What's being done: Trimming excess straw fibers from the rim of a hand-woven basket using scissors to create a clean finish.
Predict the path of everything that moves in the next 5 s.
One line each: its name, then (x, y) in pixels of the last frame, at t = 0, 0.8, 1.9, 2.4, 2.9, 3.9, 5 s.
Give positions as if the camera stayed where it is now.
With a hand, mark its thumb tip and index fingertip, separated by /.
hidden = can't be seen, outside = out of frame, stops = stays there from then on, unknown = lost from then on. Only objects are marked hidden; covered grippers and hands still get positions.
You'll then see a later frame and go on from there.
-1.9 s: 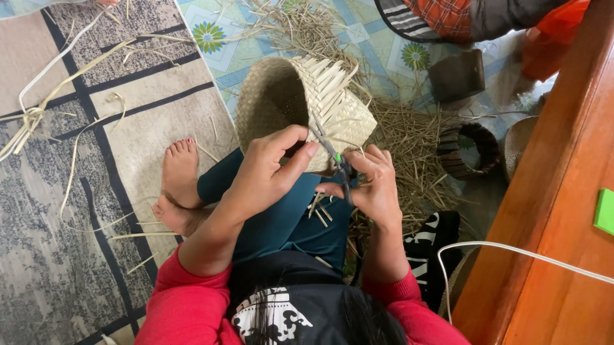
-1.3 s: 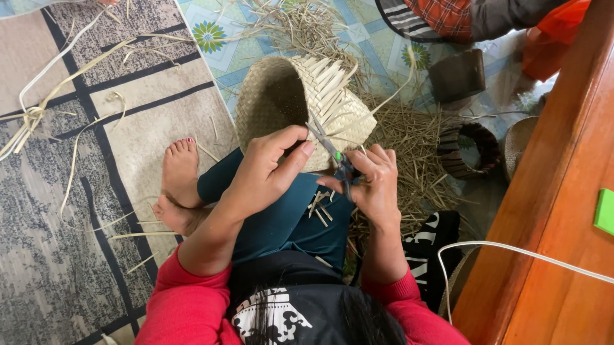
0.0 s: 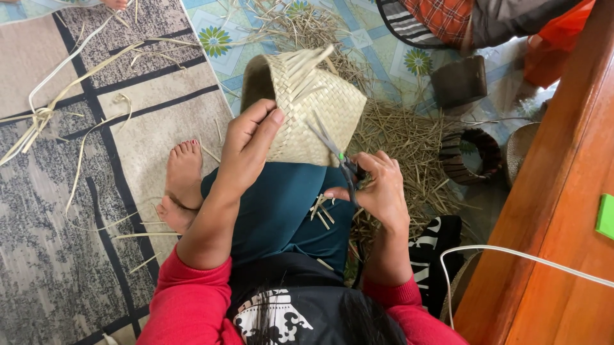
woven straw basket: (301, 107) (300, 109) (304, 113) (304, 114) (304, 115) (310, 115) (316, 114)
left hand: (274, 110)/(286, 132) (286, 115)/(278, 139) (295, 130)/(285, 150) (300, 137)/(290, 153) (310, 146)/(303, 153) (312, 150)/(309, 134) (294, 123)/(301, 120)
right hand: (321, 195)/(352, 173) (323, 192)/(349, 170) (320, 190)/(345, 166) (315, 188)/(341, 167) (316, 184)/(343, 164) (321, 190)/(353, 176) (325, 196)/(350, 169)

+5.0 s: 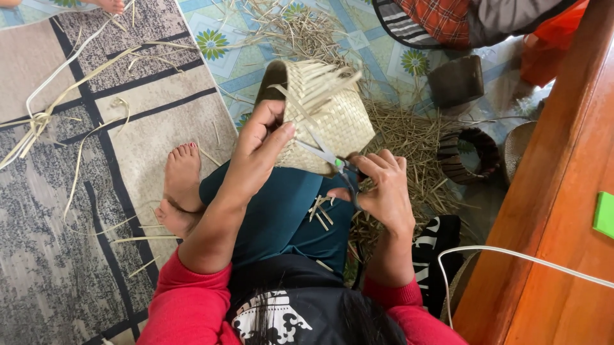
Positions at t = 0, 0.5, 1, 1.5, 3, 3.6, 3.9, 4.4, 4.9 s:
scissors with green pivot: (339, 164) (335, 160) (335, 159) (334, 157) (357, 160) (340, 166) (348, 168) (354, 167) (342, 167)
left hand: (291, 124)/(298, 121) (301, 134)/(302, 133) (307, 144)/(311, 138) (307, 144)/(308, 140) (290, 126)/(293, 134) (292, 128)/(294, 137) (286, 122)/(291, 133) (291, 122)/(294, 129) (283, 121)/(289, 126)
right hand: (324, 197)/(348, 169) (313, 192)/(340, 168) (313, 187)/(341, 165) (310, 180)/(345, 165) (339, 195)/(366, 175) (322, 194)/(349, 166) (332, 200)/(358, 173) (339, 200)/(369, 166) (330, 196)/(358, 169)

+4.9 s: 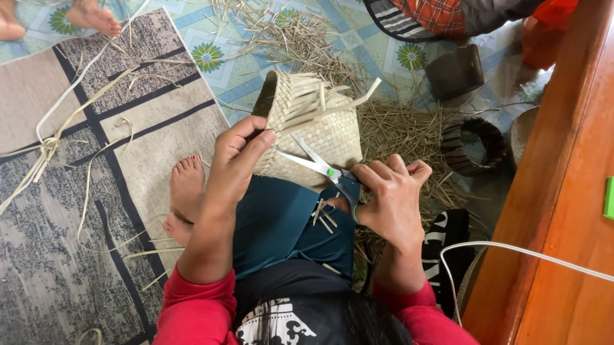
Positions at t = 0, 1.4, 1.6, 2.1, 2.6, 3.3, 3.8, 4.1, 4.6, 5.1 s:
woven straw basket: (305, 127) (298, 128) (296, 127) (297, 129) (300, 127) (298, 128) (303, 135) (302, 136) (298, 133) (294, 134)
scissors with green pivot: (333, 173) (331, 170) (332, 170) (333, 169) (332, 164) (354, 171) (344, 177) (337, 175) (331, 175) (329, 172)
left hand: (268, 134)/(276, 139) (297, 162)/(301, 161) (301, 163)/(304, 158) (303, 165)/(302, 161) (292, 154)/(297, 156) (294, 149)/(289, 155) (290, 154)/(286, 164) (282, 147)/(276, 159) (294, 162)/(292, 168) (304, 165)/(299, 171)
right hand: (324, 203)/(349, 175) (307, 195)/(337, 171) (309, 193)/(338, 171) (312, 184)/(339, 168) (313, 183)/(339, 167) (340, 211)/(366, 181) (329, 215)/(352, 177) (322, 204)/(348, 173) (311, 203)/(340, 174) (308, 196)/(338, 174)

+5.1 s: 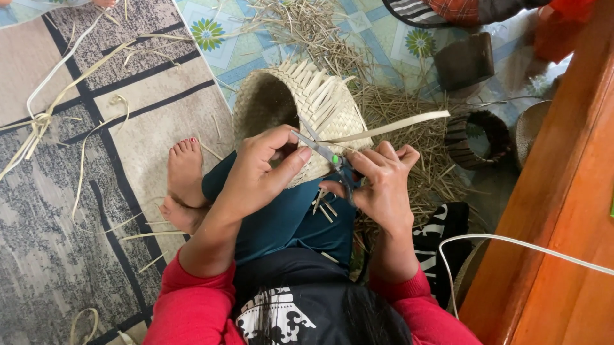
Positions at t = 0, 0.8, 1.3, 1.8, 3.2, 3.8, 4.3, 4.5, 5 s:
scissors with green pivot: (335, 160) (350, 157) (358, 161) (345, 162) (358, 157) (354, 165) (350, 165) (350, 165) (353, 170)
left hand: (310, 152)/(305, 158) (290, 133)/(295, 139) (291, 139)/(298, 144) (302, 145)/(305, 150) (292, 138)/(302, 131) (291, 130)/(295, 135) (295, 132)/(299, 137) stops
right hand: (312, 184)/(344, 162) (327, 196)/(355, 168) (340, 202)/(367, 166) (322, 197)/(350, 161) (336, 193)/(362, 169) (335, 202)/(364, 168) (332, 200)/(361, 173) (333, 202)/(360, 174) (335, 209)/(363, 185)

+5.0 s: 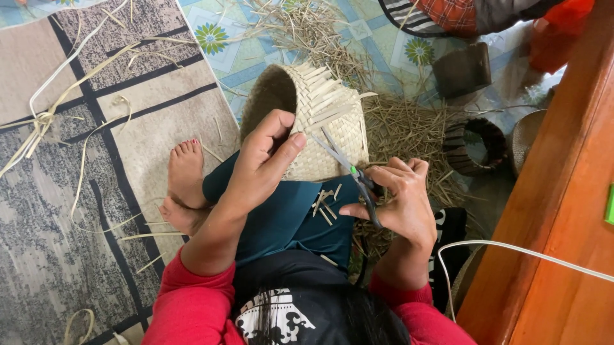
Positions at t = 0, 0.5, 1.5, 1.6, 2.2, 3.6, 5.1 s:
woven straw basket: (305, 122) (306, 120) (304, 124) (304, 124) (303, 124) (300, 113) (296, 111)
scissors with green pivot: (354, 172) (348, 166) (342, 161) (342, 160) (341, 153) (341, 163) (331, 167)
left hand: (300, 134)/(304, 140) (294, 131)/(296, 140) (321, 155)/(313, 151) (321, 155)/(313, 152) (307, 140)/(308, 144) (293, 136)/(310, 142) (279, 122)/(285, 135)
right hand: (336, 210)/(364, 187) (328, 189)/(358, 165) (317, 188)/(351, 173) (318, 189)/(352, 173) (316, 178)/(351, 169) (316, 195)/(347, 167) (308, 197)/(338, 171)

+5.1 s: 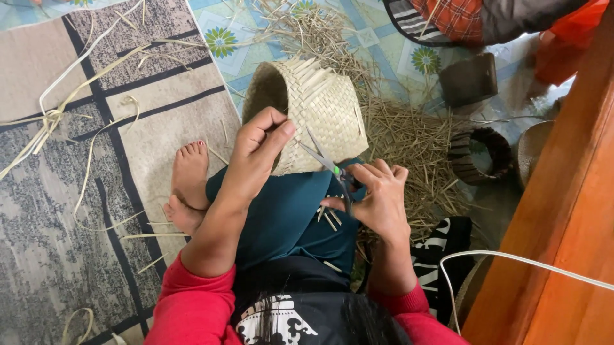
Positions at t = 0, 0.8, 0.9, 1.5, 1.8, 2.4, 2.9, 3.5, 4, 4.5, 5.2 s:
woven straw basket: (305, 116) (284, 102) (284, 101) (323, 103) (303, 111) (315, 103) (319, 107) (322, 108) (320, 105) (321, 106) (317, 110)
scissors with green pivot: (337, 172) (389, 151) (388, 162) (374, 149) (361, 159) (352, 168) (348, 166) (349, 163) (350, 163) (351, 162) (379, 165)
left hand: (288, 126)/(294, 139) (249, 121)/(245, 111) (260, 117)/(250, 109) (318, 139)/(306, 116) (290, 114)/(294, 95) (300, 131)/(313, 134) (299, 126)/(309, 141) (324, 146)/(320, 156) (331, 152)/(333, 153) (329, 153)/(324, 161) (313, 145)/(316, 147)
right hand: (314, 201)/(344, 175) (389, 151)/(375, 156) (386, 156)/(373, 163) (351, 181)/(380, 166) (344, 193)/(372, 172) (333, 200)/(360, 172) (335, 191)/(356, 159) (333, 183)/(357, 161) (326, 187)/(355, 162) (329, 180)/(356, 163) (360, 204)/(386, 177)

